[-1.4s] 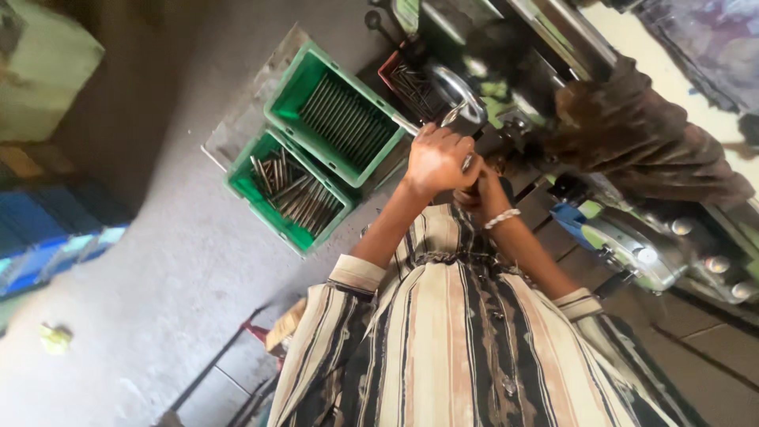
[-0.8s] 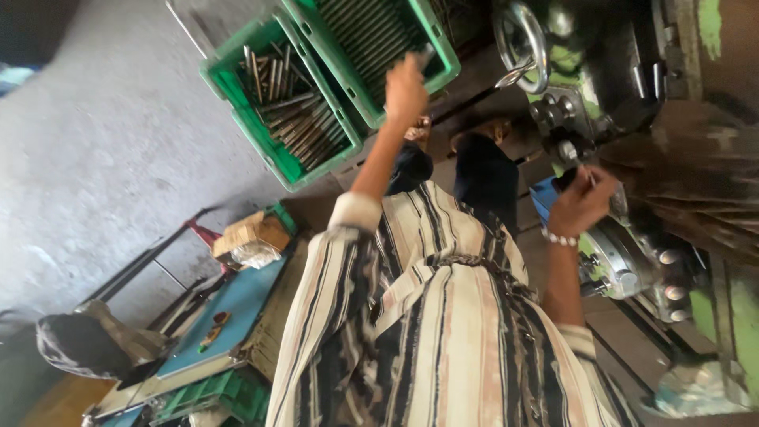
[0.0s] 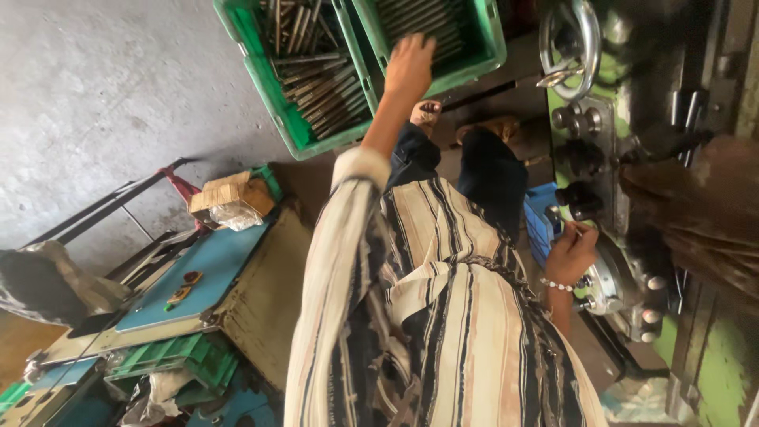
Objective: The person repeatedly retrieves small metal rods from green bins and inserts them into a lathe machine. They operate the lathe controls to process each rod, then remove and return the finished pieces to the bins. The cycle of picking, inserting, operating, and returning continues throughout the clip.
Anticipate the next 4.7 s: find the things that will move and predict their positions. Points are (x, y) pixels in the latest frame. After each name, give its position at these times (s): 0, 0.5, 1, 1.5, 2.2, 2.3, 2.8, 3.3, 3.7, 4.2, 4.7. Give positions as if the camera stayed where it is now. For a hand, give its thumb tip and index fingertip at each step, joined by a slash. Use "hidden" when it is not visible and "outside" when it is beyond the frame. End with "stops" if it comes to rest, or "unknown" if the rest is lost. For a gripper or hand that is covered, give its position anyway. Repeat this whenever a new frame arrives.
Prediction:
small steel rod: hidden hidden (526, 171) (567, 194) (586, 215) (538, 172) (488, 173) (544, 183) (595, 192) (669, 214) (741, 261)
metal lathe dog clamp: (561, 221) (563, 205) (611, 135) (600, 199) (598, 201) (587, 159) (546, 157) (603, 187) (680, 214) (748, 242) outside
left hand: (430, 52)/(437, 26) (328, 37)/(329, 27) (588, 141)/(596, 125) (598, 189)/(604, 183) (624, 225)/(627, 201) (595, 130)/(566, 152) (546, 153)/(528, 156) (597, 182)/(572, 183) (646, 187)/(623, 184) (709, 220)/(688, 221) outside
right hand: (570, 222)/(574, 224) (569, 208)/(573, 210) (632, 152)/(625, 155) (600, 224)/(615, 220) (616, 210)/(593, 223) (630, 211)/(618, 208) (553, 191)/(561, 187) (620, 230)/(638, 243) (719, 278)/(738, 305) outside outside/(758, 304)

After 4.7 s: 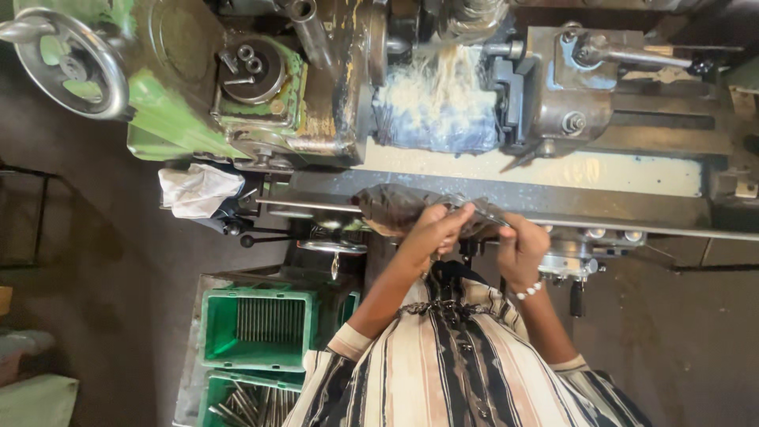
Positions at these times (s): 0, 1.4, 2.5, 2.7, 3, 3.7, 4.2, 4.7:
small steel rod: (438, 243) (472, 72) (453, 65) (450, 65) (448, 66) (449, 59) stops
small steel rod: (451, 50) (451, 50) (457, 76) (456, 74) (453, 76) (455, 69) (446, 64) (443, 63)
metal lathe dog clamp: (465, 206) hidden hidden hidden hidden hidden (410, 52) (412, 52)
metal lathe dog clamp: hidden (415, 56) (417, 84) (414, 83) (412, 83) (413, 79) (406, 79) (405, 81)
steel tailstock lever with black knob: (643, 58) (643, 44) (636, 57) (635, 55) (635, 55) (637, 56) (639, 57) (630, 71)
left hand: (466, 209)/(456, 224) (450, 35)/(453, 40) (433, 45)/(428, 47) (432, 48)/(426, 50) (429, 46)/(425, 47) (430, 41)/(422, 46) (421, 40)/(423, 41) (416, 42)/(417, 42)
right hand: (502, 227)/(500, 222) (661, 58)/(690, 43) (665, 75)/(688, 73) (665, 73)/(688, 71) (663, 72)/(689, 71) (666, 72)/(688, 70) (666, 72)/(693, 71) (655, 99)/(678, 101)

